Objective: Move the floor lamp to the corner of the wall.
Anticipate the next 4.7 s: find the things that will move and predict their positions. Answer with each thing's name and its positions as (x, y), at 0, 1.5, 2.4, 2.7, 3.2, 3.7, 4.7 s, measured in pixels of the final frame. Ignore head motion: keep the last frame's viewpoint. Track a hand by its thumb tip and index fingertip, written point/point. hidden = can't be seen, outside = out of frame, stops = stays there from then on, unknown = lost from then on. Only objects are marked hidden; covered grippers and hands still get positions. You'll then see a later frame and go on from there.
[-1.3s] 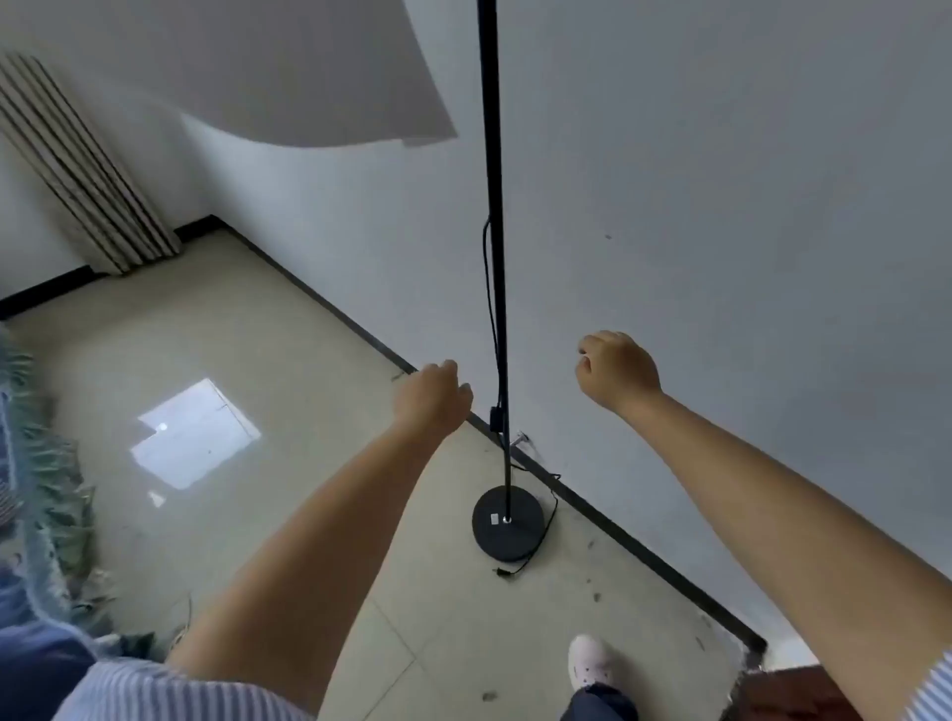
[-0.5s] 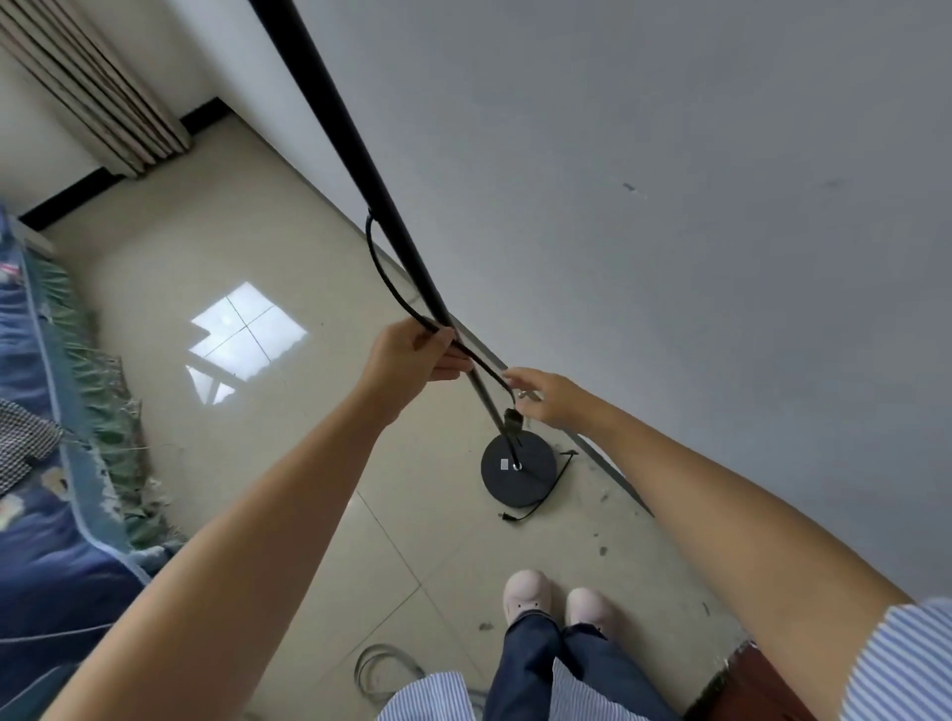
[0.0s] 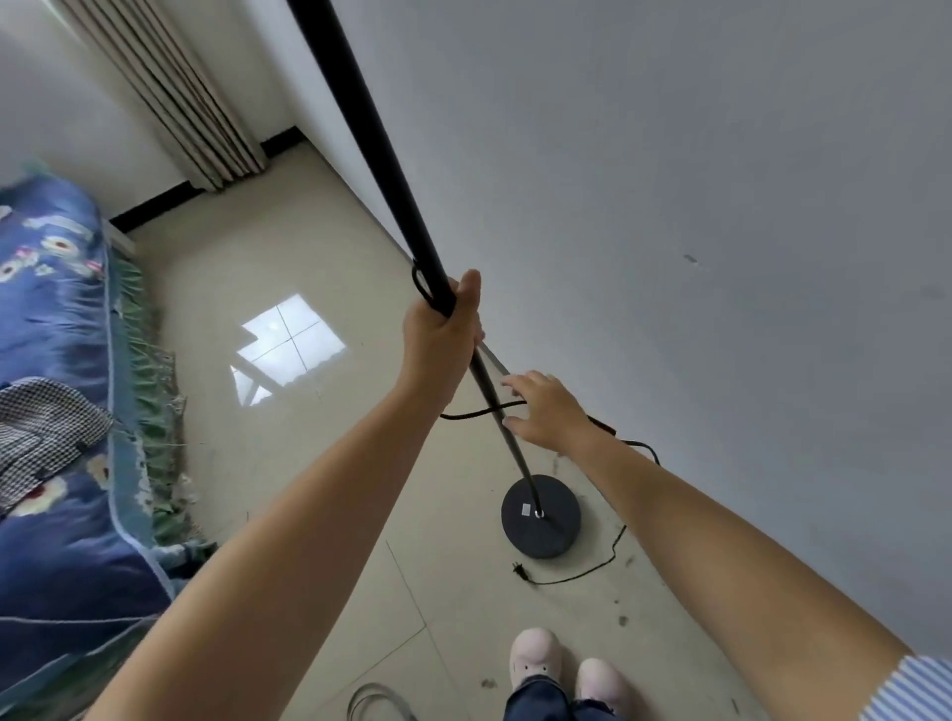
black floor lamp with white shade: (434, 279) outside outside outside outside outside outside
black power cord with inline switch: (598, 424) (56, 208) (70, 80) (75, 46) (89, 12) outside outside
left hand: (466, 271)/(468, 316) outside outside outside outside outside outside
right hand: (503, 418)/(500, 387) (90, 222)/(89, 219) (68, 101)/(67, 97) (76, 67)/(77, 65) (102, 32)/(97, 28) (132, 4)/(128, 1) outside

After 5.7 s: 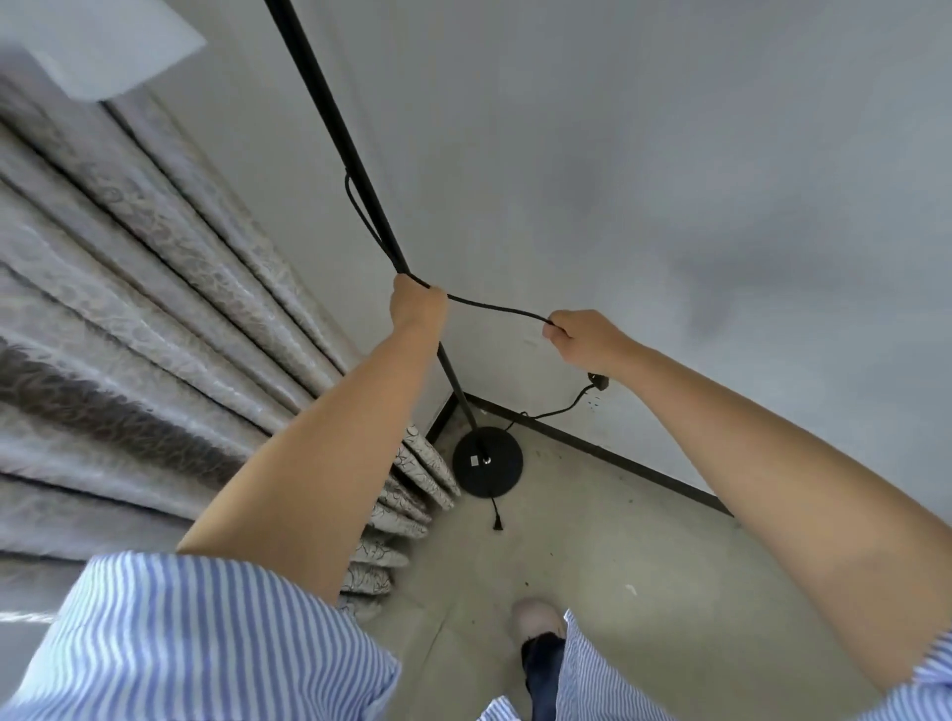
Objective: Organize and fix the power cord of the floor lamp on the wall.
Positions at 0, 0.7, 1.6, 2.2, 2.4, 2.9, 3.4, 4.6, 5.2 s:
black floor lamp with white shade: (387, 238) (395, 218) stops
black power cord with inline switch: (598, 382) (702, 467) (732, 501) (584, 395) (611, 347) (581, 360) (549, 353) (530, 352) (531, 346)
left hand: (430, 294)/(415, 284) (480, 364)/(503, 284) (518, 355)/(523, 347) (434, 355)/(452, 332) (472, 356)/(480, 353) (534, 336)/(534, 337) (521, 373)/(532, 344) (513, 342)/(511, 343) (506, 346)/(510, 345)
right hand: (547, 326)/(551, 347) (642, 385)/(679, 414) (683, 480)/(659, 468) (562, 393)/(535, 374) (591, 336)/(576, 338) (586, 369)/(576, 361) (559, 360)/(560, 367) (543, 347)/(548, 347) (547, 346)/(547, 344)

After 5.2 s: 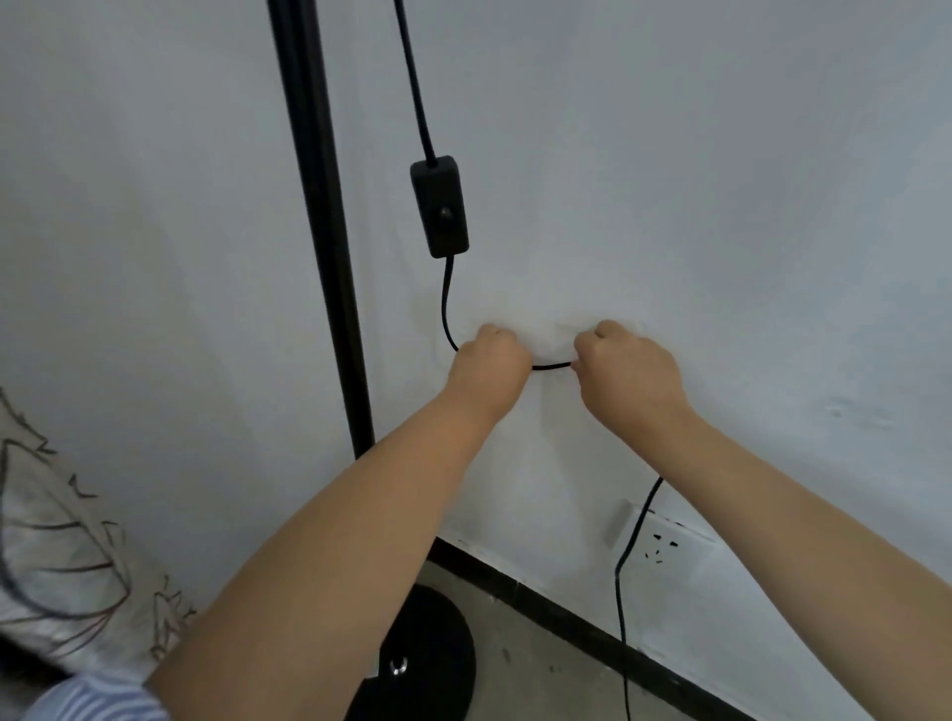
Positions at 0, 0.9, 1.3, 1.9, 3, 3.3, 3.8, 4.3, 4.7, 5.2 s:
black power cord with inline switch: (550, 366) (603, 400) (710, 496) (811, 422) (856, 422) (812, 398) (830, 435) (851, 494) (857, 485) (839, 505)
left hand: (491, 365)/(497, 369) (513, 395)/(538, 389) (685, 466)/(672, 465) (778, 410)/(762, 409) (818, 431)/(847, 415) (864, 534)/(845, 533) (879, 577)/(927, 599) (893, 575)/(928, 602) (896, 561)/outside (798, 542)/(826, 537)
right hand: (593, 361)/(591, 361) (650, 427)/(655, 441) (747, 521)/(724, 539) (933, 437)/(920, 438) outside outside (909, 634)/(903, 663) (933, 645)/(930, 681) (908, 644)/(886, 658) (775, 630)/(736, 646)

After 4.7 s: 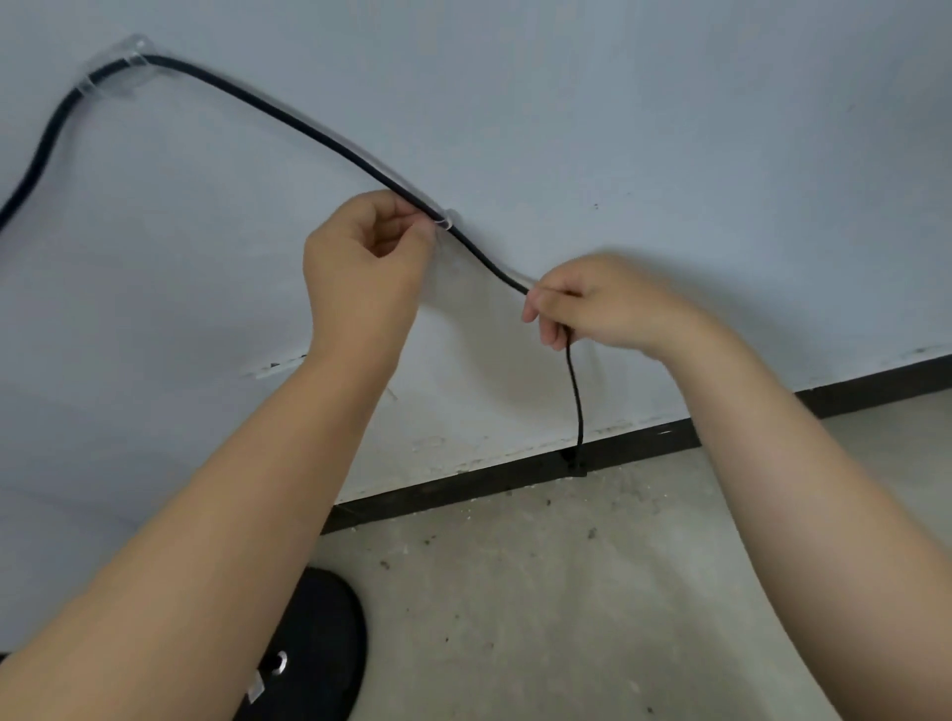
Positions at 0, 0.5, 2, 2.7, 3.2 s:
black power cord with inline switch: (372, 171) (433, 208) (491, 342) (492, 356) (484, 330)
left hand: (423, 223)/(434, 208) (354, 279)/(383, 251) (391, 480)/(401, 485) (380, 463)/(380, 458) (337, 456)/(316, 421)
right hand: (531, 294)/(521, 323) (471, 372)/(456, 413) (432, 427)/(432, 451) (439, 427)/(433, 456) (431, 448)/(434, 470)

